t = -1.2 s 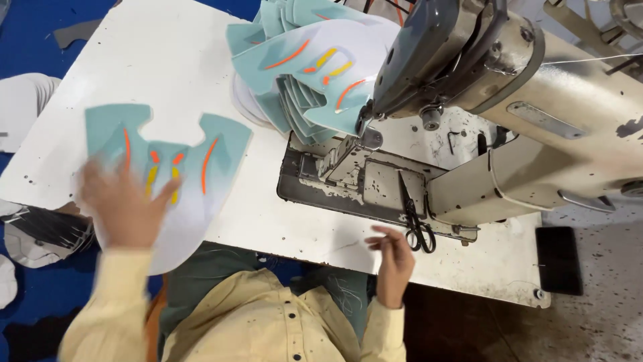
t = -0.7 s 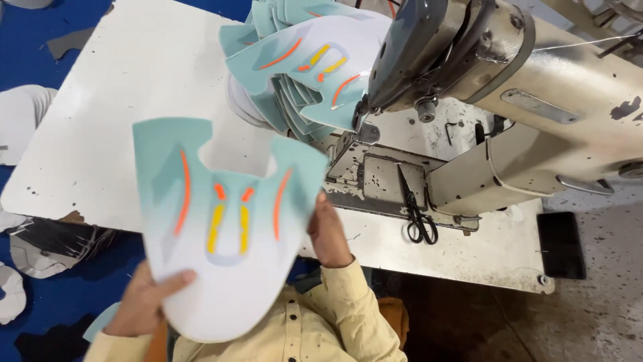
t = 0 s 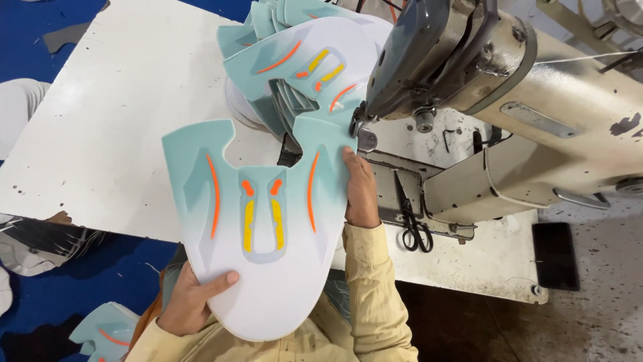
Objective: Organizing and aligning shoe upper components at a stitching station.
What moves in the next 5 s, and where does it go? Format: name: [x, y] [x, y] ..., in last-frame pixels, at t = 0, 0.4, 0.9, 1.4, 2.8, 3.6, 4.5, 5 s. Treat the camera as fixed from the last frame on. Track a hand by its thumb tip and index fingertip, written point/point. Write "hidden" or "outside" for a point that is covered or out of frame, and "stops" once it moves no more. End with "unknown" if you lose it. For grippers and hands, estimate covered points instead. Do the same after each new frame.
teal and white shoe upper: [262, 221] [265, 201] [270, 193] [275, 191] [280, 137] [292, 70] [255, 125] [272, 148]
teal and white shoe upper: [323, 68] [323, 68] [323, 68] outside hidden hidden hidden hidden
left hand: [235, 275]/[234, 243] [242, 249]/[240, 224] [245, 240]/[241, 225] [252, 229]/[246, 220] [247, 172]/[246, 156] [270, 107]/[264, 93] [219, 188]/[240, 170] [272, 235]/[259, 187]
right hand: [349, 149]/[333, 151] [517, 178]/[532, 163] [478, 172]/[502, 153] [350, 78]/[358, 55] [340, 161]/[331, 155] [341, 153]/[326, 151] [323, 163]/[317, 154] [342, 160]/[332, 150]

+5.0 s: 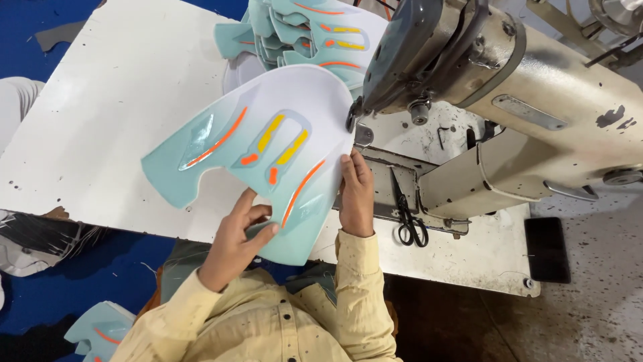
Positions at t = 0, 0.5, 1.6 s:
teal and white shoe upper: [278, 144] [288, 111] [300, 26]
left hand: [278, 228]/[266, 181] [297, 189]/[273, 140] [321, 100]/[297, 61]
right hand: [345, 156]/[335, 147] [346, 156]/[332, 152] [487, 163]/[499, 146]

